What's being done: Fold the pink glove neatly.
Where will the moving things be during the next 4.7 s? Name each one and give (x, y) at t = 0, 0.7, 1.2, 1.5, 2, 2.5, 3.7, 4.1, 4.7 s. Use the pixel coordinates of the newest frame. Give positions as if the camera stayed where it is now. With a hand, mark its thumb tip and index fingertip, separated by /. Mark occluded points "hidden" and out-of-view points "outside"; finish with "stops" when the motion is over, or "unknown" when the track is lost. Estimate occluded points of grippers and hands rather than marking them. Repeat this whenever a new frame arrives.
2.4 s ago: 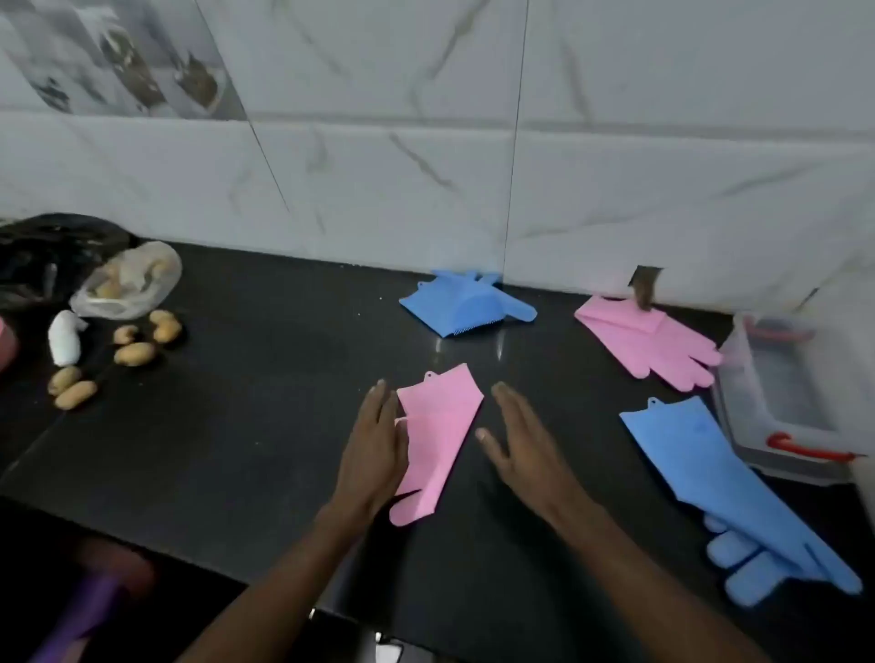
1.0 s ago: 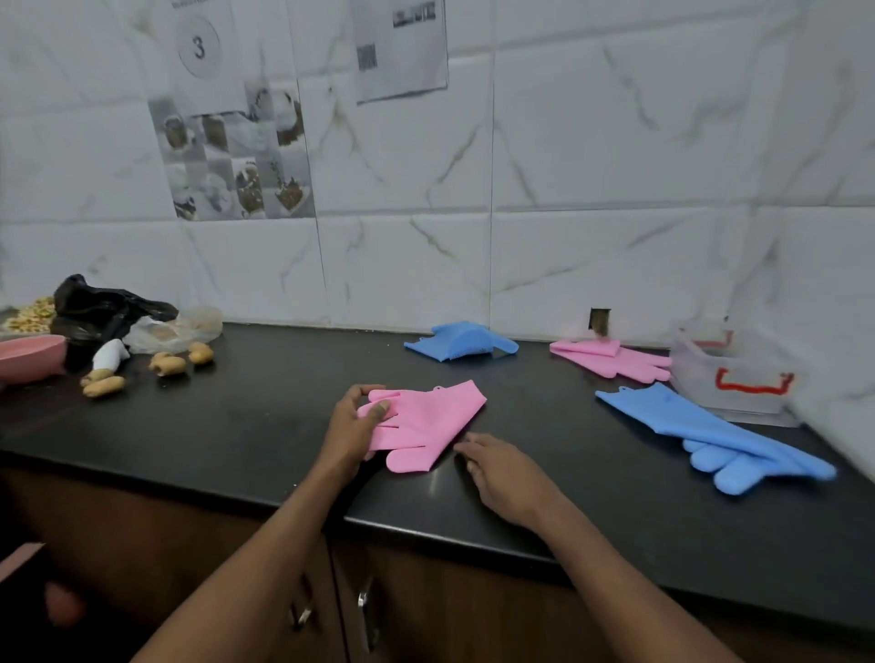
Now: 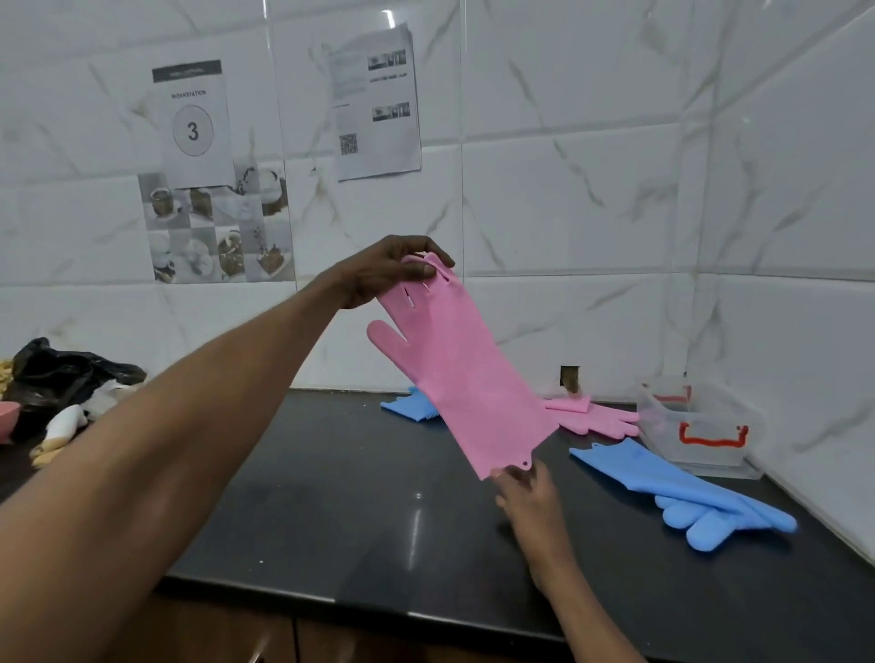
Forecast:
pink rubber glove: (462, 369) (472, 384) (484, 512) (473, 521) stops
pink rubber glove: (588, 416) (588, 416) (588, 416) (588, 416) (588, 416) (588, 416) (535, 379) (533, 422) (535, 394)
left hand: (435, 272)/(446, 270) (398, 341)/(405, 334) (382, 466)/(378, 480) (475, 533)/(485, 501) (391, 479)/(383, 478) (425, 460)/(426, 456) (465, 498)/(472, 479) (453, 483)/(458, 487) (479, 381)/(480, 383)
right hand: (489, 469)/(513, 446) (550, 391)/(555, 384) (602, 489)/(593, 490) (564, 498)/(570, 486) (563, 500)/(580, 495) (561, 503)/(572, 493) (572, 339)/(567, 337) (556, 373)/(546, 379) (592, 333)/(591, 358)

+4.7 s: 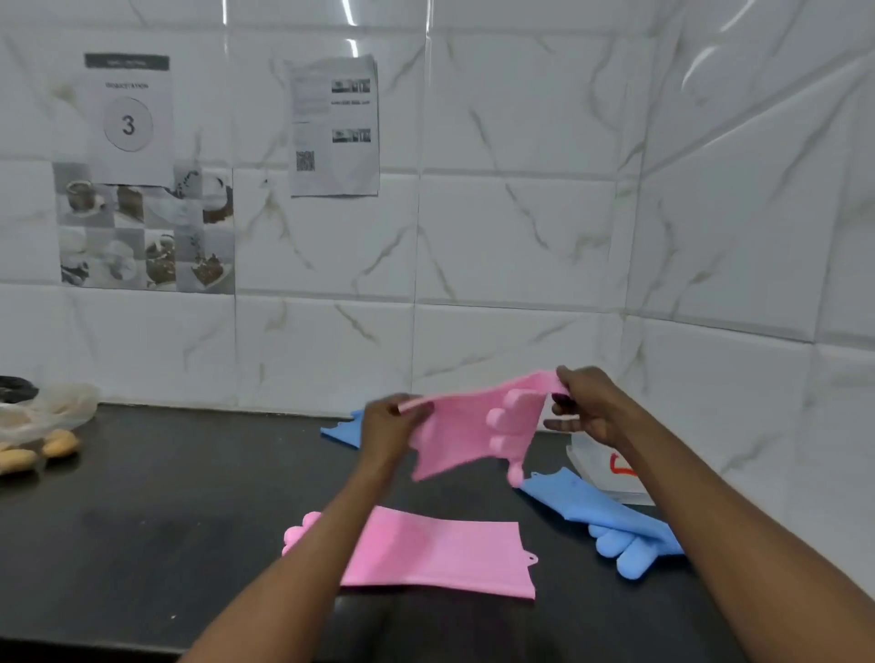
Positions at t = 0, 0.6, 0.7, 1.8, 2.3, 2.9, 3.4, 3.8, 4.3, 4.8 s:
pink rubber glove: (481, 424) (477, 422) (470, 424) (428, 429) (459, 507) (415, 540) (411, 540) stops
left hand: (429, 411)/(430, 413) (420, 340)/(410, 352) (420, 335)/(412, 346) (442, 476)/(479, 469) (343, 488)/(381, 496) (324, 510)/(318, 513) (315, 512)/(315, 521) (319, 492)/(298, 524) (314, 499)/(308, 489) (309, 485)/(305, 498)
right hand: (538, 368)/(537, 392) (528, 448)/(535, 422) (531, 441)/(553, 418) (487, 326)/(488, 333) (562, 445)/(556, 458) (503, 521)/(519, 539) (501, 527)/(510, 546) (516, 523)/(524, 548) (518, 550)/(525, 534) (516, 552)/(521, 549)

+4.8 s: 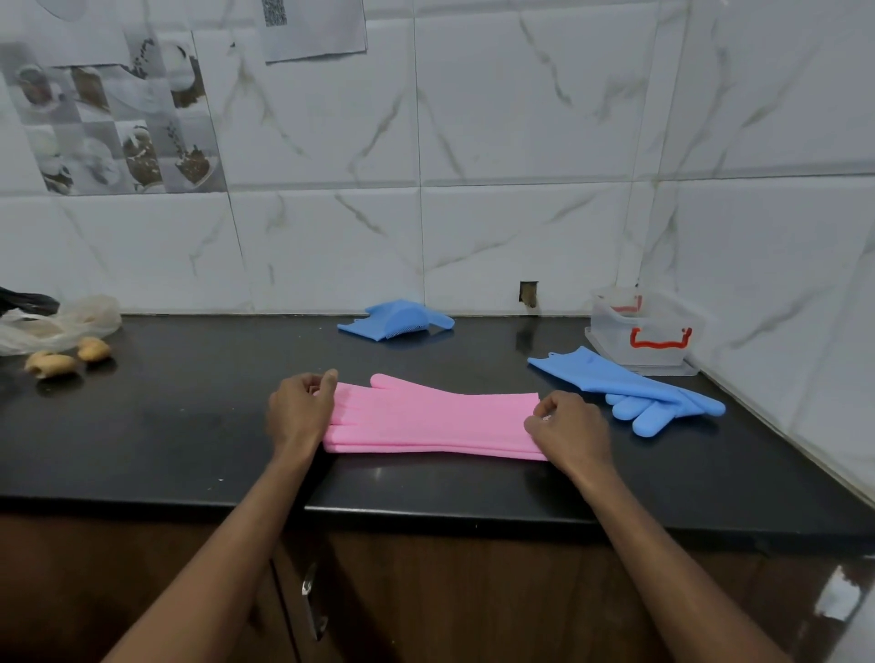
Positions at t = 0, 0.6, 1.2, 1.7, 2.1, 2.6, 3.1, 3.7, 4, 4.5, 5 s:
pink rubber glove: (431, 448) (431, 448) (431, 448) (431, 442) (433, 441) (444, 434) (426, 434) (440, 433) (445, 432) (453, 429) (467, 426)
pink rubber glove: (431, 418) (430, 418) (453, 412) (448, 407) (445, 406) (446, 423) (428, 420) (435, 419) (441, 422) (440, 397) (461, 423)
left hand: (329, 370)/(327, 382) (358, 376)/(358, 401) (401, 383)/(400, 366) (531, 431)/(512, 435) (531, 442)/(521, 447) (480, 354)/(481, 388) (458, 388)/(459, 389) (465, 375)/(478, 376) (465, 367)/(476, 360) (448, 410)/(458, 403) (492, 341)/(501, 392)
right hand: (534, 419)/(538, 417) (498, 430)/(499, 407) (534, 407)/(539, 432) (585, 409)/(582, 420) (547, 392)/(567, 403) (510, 402)/(516, 368) (471, 426)/(472, 399) (499, 428)/(485, 407) (482, 443)/(465, 415) (476, 403)/(502, 405) (515, 371)/(512, 366)

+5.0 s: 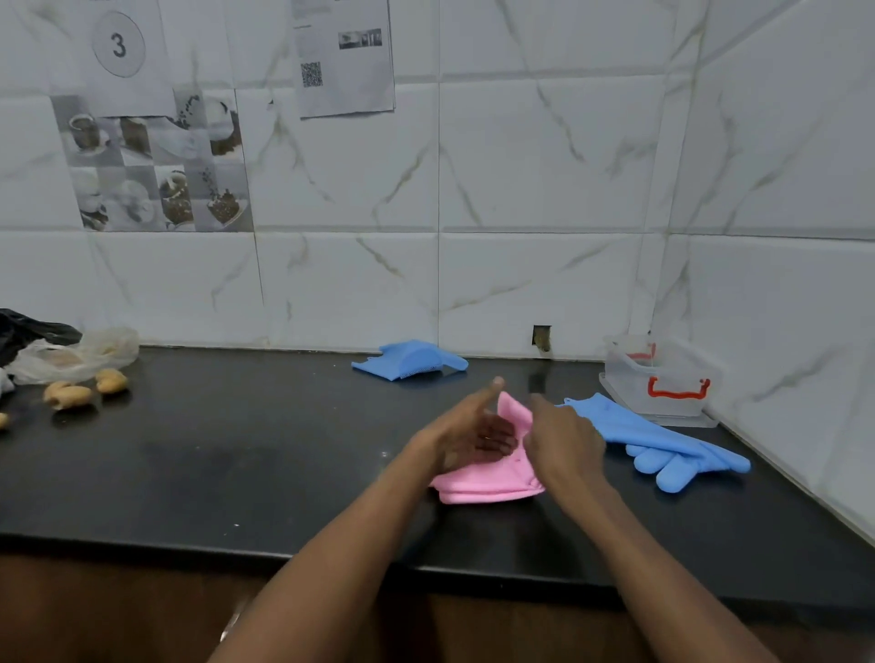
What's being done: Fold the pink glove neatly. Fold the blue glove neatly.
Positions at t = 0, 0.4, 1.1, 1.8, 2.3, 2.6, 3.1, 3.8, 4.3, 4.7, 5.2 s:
pink rubber glove: (492, 478) (474, 445) (466, 450) (464, 453) (457, 419) (430, 425) (391, 406) (379, 407) stops
pink rubber glove: (481, 472) (460, 473) (457, 478) (461, 470) (446, 437) (423, 440) (385, 416) (363, 414) stops
left hand: (513, 389)/(521, 440) (482, 424)/(484, 438) (438, 419)/(438, 398) (449, 409)/(421, 380) (433, 386)/(457, 411) (433, 433)/(423, 423) (385, 407)/(367, 405) (386, 374)/(377, 342) (400, 412)/(395, 387) (405, 400)/(395, 426) (431, 419)/(422, 433)
right hand: (536, 420)/(533, 414) (472, 470)/(483, 427) (443, 488)/(446, 452) (455, 437)/(480, 438) (458, 416)/(476, 403) (449, 413)/(477, 412) (473, 438)/(494, 409) (473, 442)/(487, 413) (471, 441)/(479, 418) (568, 423)/(567, 403) (607, 382)/(608, 377)

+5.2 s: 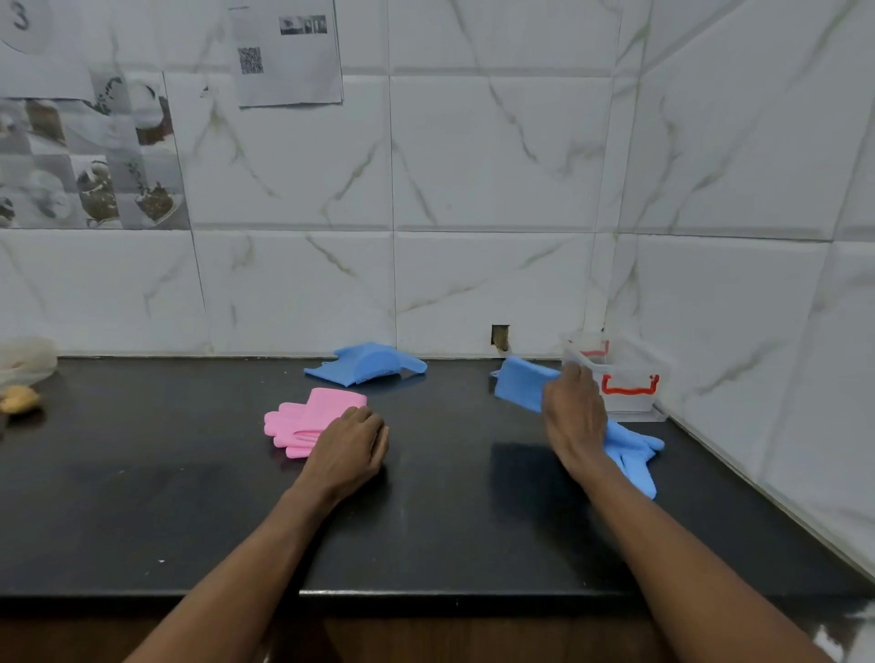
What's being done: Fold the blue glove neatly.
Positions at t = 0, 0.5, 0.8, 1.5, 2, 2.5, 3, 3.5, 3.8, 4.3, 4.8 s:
blue rubber glove: (602, 421) (498, 370) (487, 345) (481, 432) (473, 426) (472, 484) (475, 491) stops
left hand: (386, 427)/(377, 441) (478, 435)/(459, 403) (484, 426)/(492, 413) (368, 438)/(398, 418) (380, 420)/(390, 414) (384, 452)/(367, 439) (448, 480)/(446, 446) (440, 456)/(430, 436) (367, 394)/(376, 403) (354, 351)/(352, 353) (352, 336)/(355, 328)
right hand: (563, 381)/(564, 376) (489, 284)/(493, 298) (517, 266)/(510, 247) (601, 409)/(575, 404) (587, 418)/(572, 407) (572, 471)/(586, 484) (469, 446)/(472, 422) (548, 441)/(574, 425) (583, 408)/(584, 430) (564, 414)/(576, 430) (555, 418)/(568, 432)

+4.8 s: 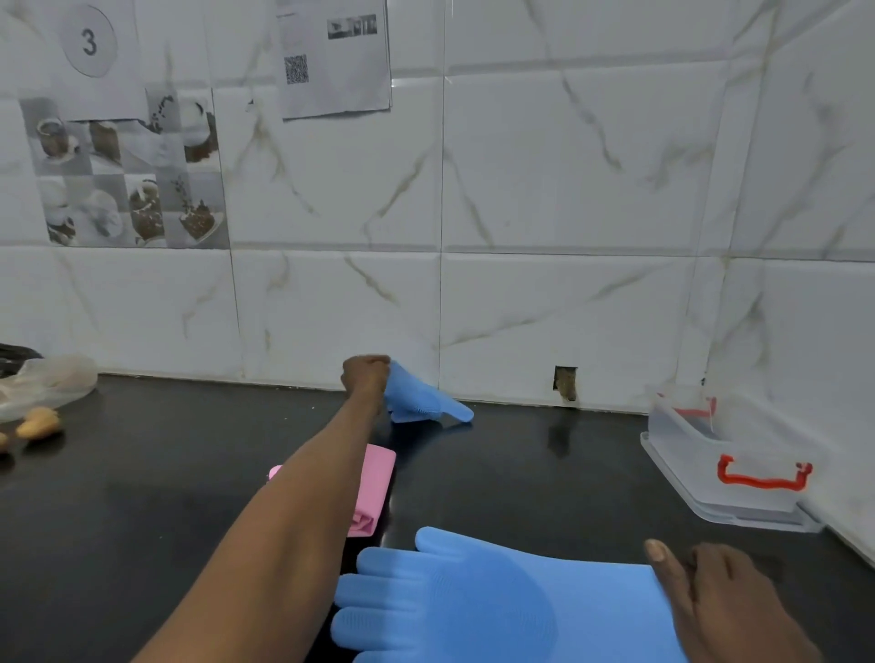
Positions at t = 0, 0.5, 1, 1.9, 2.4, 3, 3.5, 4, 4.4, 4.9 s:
blue rubber glove: (414, 396) (457, 381) (506, 418) (520, 357) (518, 388) (522, 602) (522, 609) (523, 618) (526, 615) (517, 618)
left hand: (384, 375)/(390, 365) (442, 312)/(463, 270) (493, 339)/(495, 252) (522, 500)/(493, 449) (449, 440)/(446, 422) (395, 521)/(345, 538) (386, 539)/(361, 551) (372, 533)/(359, 550) (373, 536)/(369, 531) (361, 517)/(369, 544)
right hand: (656, 528)/(671, 541) (643, 533)/(663, 528) (608, 168)/(619, 270) (605, 216)/(581, 205) (683, 253)/(691, 253) (651, 583)/(683, 595) (660, 597)/(676, 620) (698, 628)/outside (705, 641)/outside (693, 629)/outside

